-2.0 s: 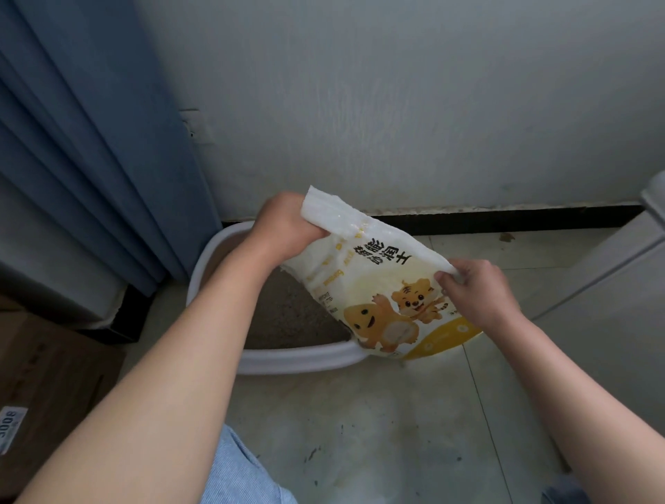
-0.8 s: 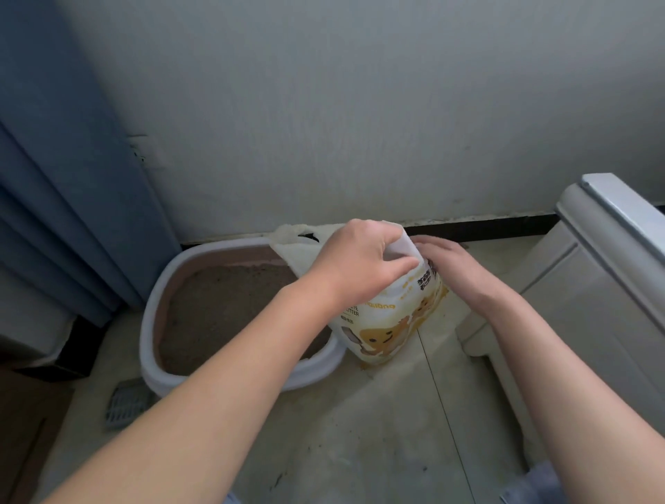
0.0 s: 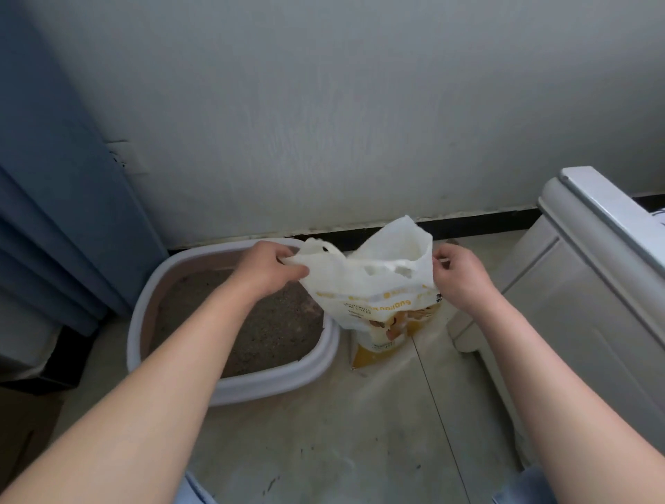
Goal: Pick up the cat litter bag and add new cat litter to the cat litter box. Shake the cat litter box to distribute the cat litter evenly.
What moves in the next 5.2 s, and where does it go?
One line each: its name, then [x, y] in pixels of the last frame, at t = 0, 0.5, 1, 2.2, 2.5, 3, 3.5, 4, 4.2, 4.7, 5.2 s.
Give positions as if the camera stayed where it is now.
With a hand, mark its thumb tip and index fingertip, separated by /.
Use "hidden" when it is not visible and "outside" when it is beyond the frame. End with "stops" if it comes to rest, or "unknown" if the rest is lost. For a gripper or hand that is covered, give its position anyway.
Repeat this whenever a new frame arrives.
white and yellow cat litter bag: [379, 296] [402, 273] [404, 284] [413, 254] [413, 251] [365, 319] stops
left hand: [308, 271]/[299, 267] [334, 225]/[325, 233] [347, 239]/[340, 247] [382, 209]/[383, 209] [369, 214]/[367, 217] [311, 275]/[303, 281] [221, 308]/[204, 329] [87, 379]/[65, 419] [42, 428]/[17, 474] [44, 500]/outside [91, 502]/outside
right hand: [430, 257]/[428, 269] [471, 222]/[466, 230] [466, 261]/[463, 270] [432, 261]/[428, 260] [418, 258]/[419, 271] [349, 303]/[354, 293] [272, 301]/[281, 311] [181, 360]/[193, 372] [129, 397]/[146, 400] [89, 447]/[102, 439] [145, 455]/[158, 454]

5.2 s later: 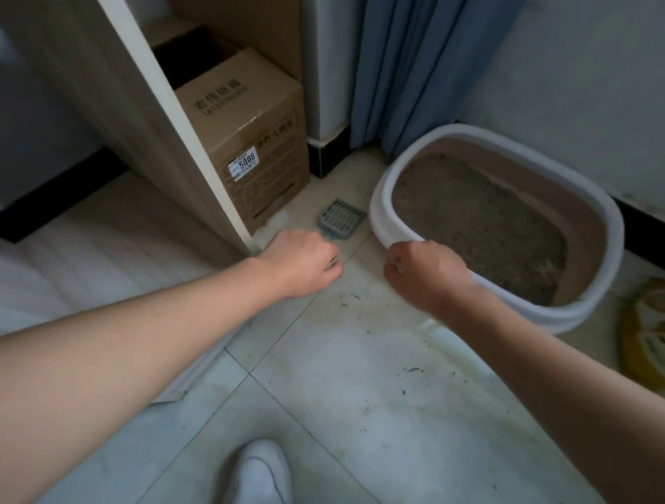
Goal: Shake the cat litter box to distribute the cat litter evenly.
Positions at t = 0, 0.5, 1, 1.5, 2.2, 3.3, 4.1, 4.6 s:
left hand: [346, 254]/[324, 261] [411, 219]/[388, 229] [461, 212]/[434, 224] [412, 212]/[410, 202] [396, 203]/[383, 208] [406, 179]/[388, 193] [397, 203]/[387, 218] [402, 243]/[398, 234]
right hand: [392, 258]/[393, 266] [461, 238]/[468, 253] [543, 245]/[545, 263] [553, 293]/[568, 282] [558, 296]/[574, 303] [578, 307]/[592, 304] [572, 300]/[588, 304] [556, 315]/[566, 321]

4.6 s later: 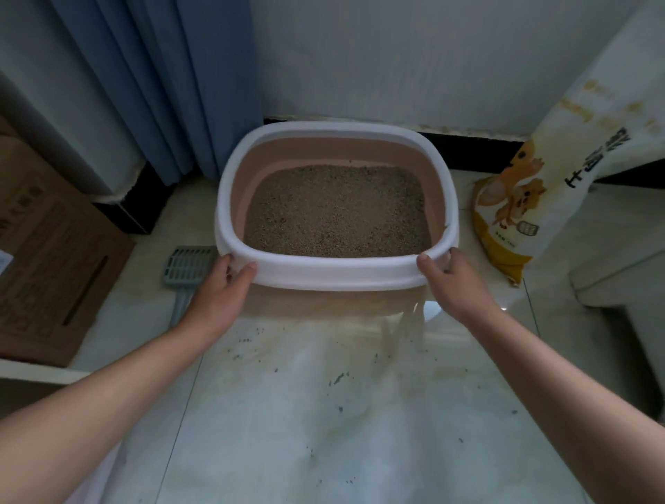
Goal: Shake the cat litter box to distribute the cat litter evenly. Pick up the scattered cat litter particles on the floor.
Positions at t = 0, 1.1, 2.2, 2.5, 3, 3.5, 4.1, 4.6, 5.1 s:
left hand: [252, 261]/[248, 253] [270, 310]/[264, 309] [278, 286]/[269, 294] [270, 304]/[265, 292] [200, 367]/[184, 372] [242, 353]/[242, 348] [167, 343]/[195, 349] [166, 337]/[200, 335] [195, 340]/[227, 339]
right hand: [420, 252]/[433, 252] [317, 309]/[320, 309] [330, 288]/[335, 297] [326, 298]/[332, 300] [272, 328]/[277, 315] [325, 326]/[320, 314] [271, 351]/[267, 338] [247, 331]/[249, 335] [194, 359]/[196, 357]

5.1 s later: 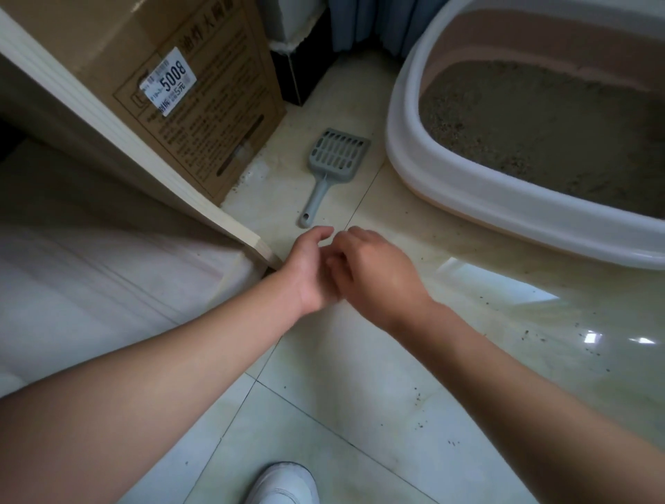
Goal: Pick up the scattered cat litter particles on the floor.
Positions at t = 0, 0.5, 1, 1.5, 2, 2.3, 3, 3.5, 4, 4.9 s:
small bunch of litter granules: hidden [352, 265] [325, 244] [326, 245] [338, 269] [330, 256] [328, 258] [341, 250] [331, 263] [323, 258]
left hand: [334, 236]/[363, 247] [342, 234]/[372, 245] [309, 216]/[340, 215] [310, 214]/[341, 215] [326, 233]/[361, 244] [315, 227]/[346, 230] [311, 225]/[343, 234] [331, 226]/[359, 227] [321, 235]/[349, 240] [312, 229]/[340, 233]
right hand: [337, 255]/[336, 253] [372, 250]/[358, 247] [391, 262]/[390, 258] [391, 261]/[397, 269] [359, 254]/[363, 258] [379, 244]/[370, 243] [364, 249]/[365, 255] [416, 231]/[403, 233] [411, 301]/[407, 306] [424, 266]/[427, 239]

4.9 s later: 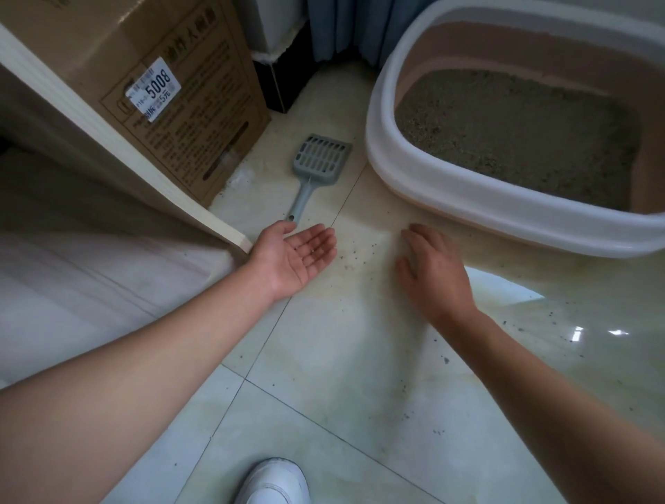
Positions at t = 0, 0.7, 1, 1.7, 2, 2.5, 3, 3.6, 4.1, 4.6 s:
small bunch of litter granules: [309, 257] [307, 242] [305, 245] [305, 245] [307, 248] [362, 272] [385, 289] [378, 286] [388, 294] [386, 298]
left hand: [298, 229]/[324, 232] [294, 215]/[322, 217] [295, 220]/[320, 221] [295, 220]/[321, 221] [298, 223]/[323, 225] [358, 244]/[386, 256] [384, 262]/[411, 272] [378, 259]/[404, 265] [388, 264]/[415, 276] [386, 265]/[415, 283]
right hand: [406, 262]/[408, 237] [367, 286]/[369, 250] [349, 284]/[351, 248] [385, 270]/[380, 264] [380, 265]/[374, 272] [463, 274]/[447, 272] [466, 343]/[462, 344] [531, 334]/[537, 328] [521, 324]/[511, 326] [426, 281]/[418, 267]

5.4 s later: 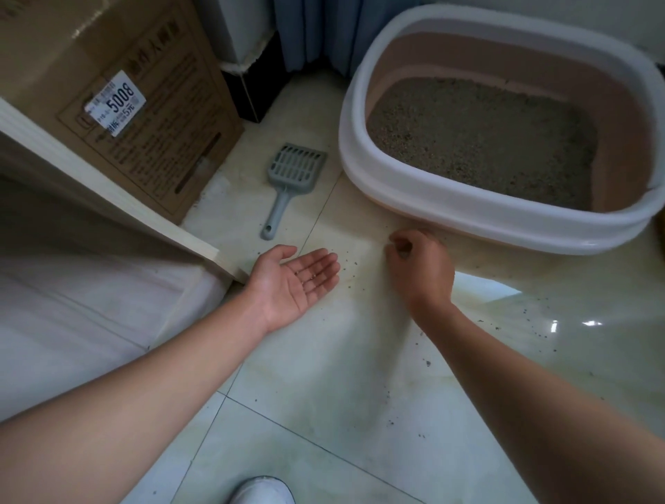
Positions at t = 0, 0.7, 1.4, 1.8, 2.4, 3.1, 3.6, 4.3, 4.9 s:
small bunch of litter granules: [309, 281] [309, 292] [300, 296] [284, 310] [283, 304] [288, 288] stops
left hand: [300, 255]/[327, 257] [303, 266]/[331, 271] [296, 271]/[314, 269] [281, 283]/[302, 284] [279, 277]/[302, 272] [276, 268]/[303, 267] [274, 276]/[301, 276] [282, 271]/[309, 271] [279, 270]/[306, 268]
right hand: [394, 247]/[390, 238] [387, 236]/[382, 242] [292, 263]/[293, 269] [255, 249]/[254, 249] [265, 243]/[266, 241] [358, 237]/[346, 233] [339, 260]/[336, 261] [382, 254]/[370, 253] [365, 266]/[358, 267]

